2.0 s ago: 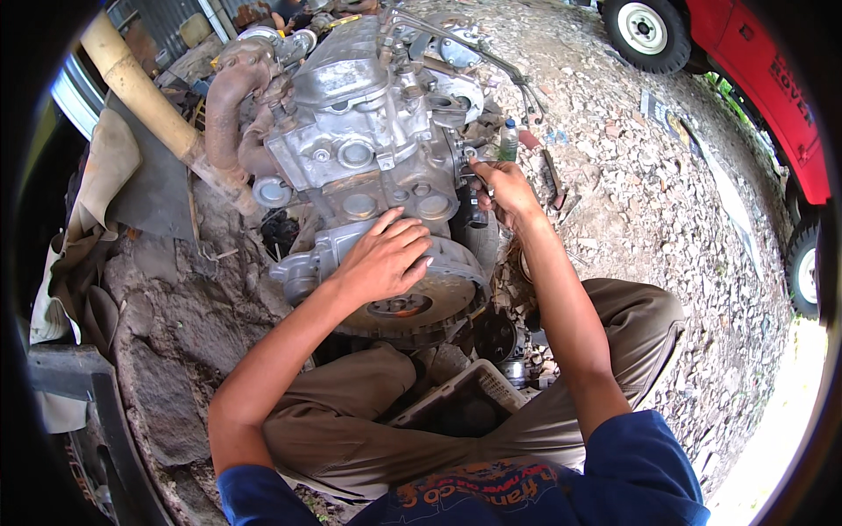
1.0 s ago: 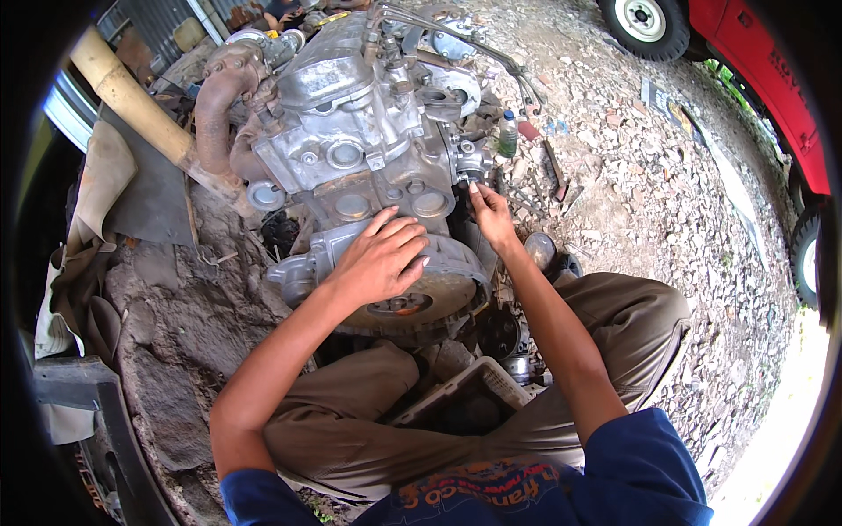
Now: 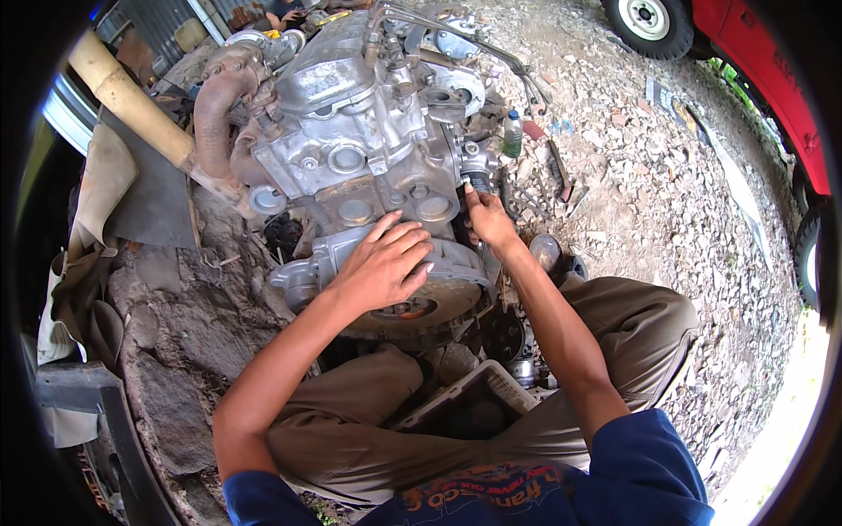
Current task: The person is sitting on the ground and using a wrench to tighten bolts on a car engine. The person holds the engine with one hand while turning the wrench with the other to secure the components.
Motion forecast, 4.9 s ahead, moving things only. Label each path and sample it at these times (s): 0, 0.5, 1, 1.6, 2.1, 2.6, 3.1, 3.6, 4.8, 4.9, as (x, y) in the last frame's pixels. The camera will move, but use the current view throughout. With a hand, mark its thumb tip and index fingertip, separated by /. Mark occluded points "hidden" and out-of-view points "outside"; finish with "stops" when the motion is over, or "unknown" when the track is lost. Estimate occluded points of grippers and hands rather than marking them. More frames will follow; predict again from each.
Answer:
left hand: (426, 268)/(427, 249) (425, 265)/(427, 246) (474, 194)/(479, 166) (447, 180)/(452, 151) (459, 184)/(456, 148) stops
right hand: (466, 186)/(463, 210) (480, 185)/(479, 190) (480, 184)/(479, 179) (466, 183)/(462, 177) (466, 184)/(462, 194) (472, 182)/(461, 205) (469, 186)/(454, 201) (466, 189)/(460, 199) (468, 184)/(452, 208) (467, 184)/(456, 210)

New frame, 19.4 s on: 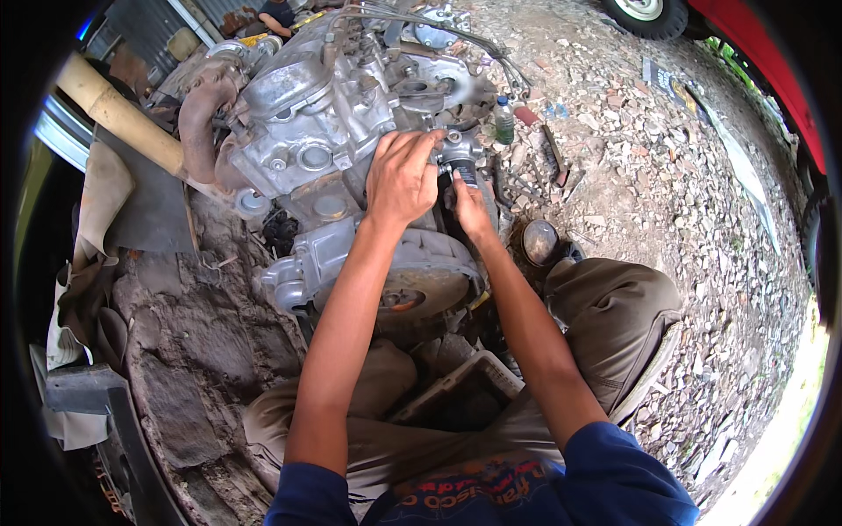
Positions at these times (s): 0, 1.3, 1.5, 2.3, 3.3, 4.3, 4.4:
left hand: (424, 163)/(438, 137) (419, 164)/(428, 154) stops

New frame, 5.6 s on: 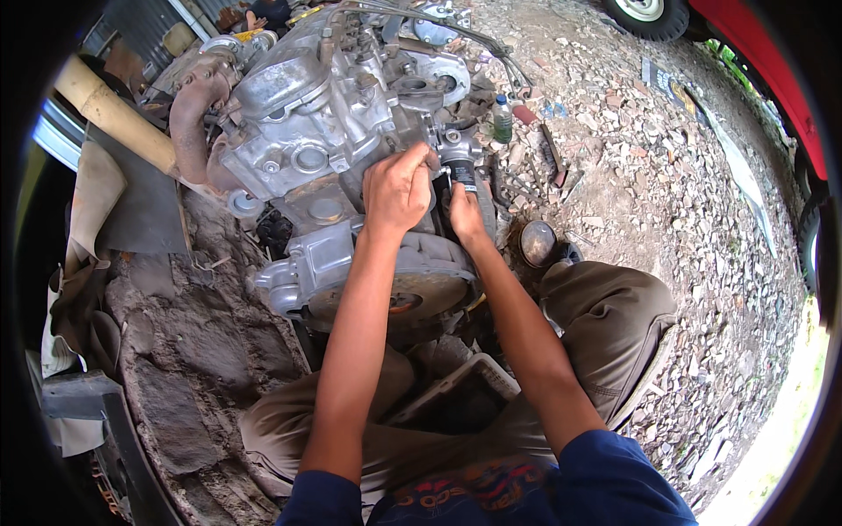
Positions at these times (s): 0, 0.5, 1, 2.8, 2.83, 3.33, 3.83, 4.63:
right hand: (464, 177)/(449, 205) (462, 173)/(453, 195) (465, 175)/(463, 193) (471, 174)/(463, 200) (469, 175)/(462, 201) (459, 172)/(454, 200) (458, 171)/(456, 202) (441, 196)/(443, 183)

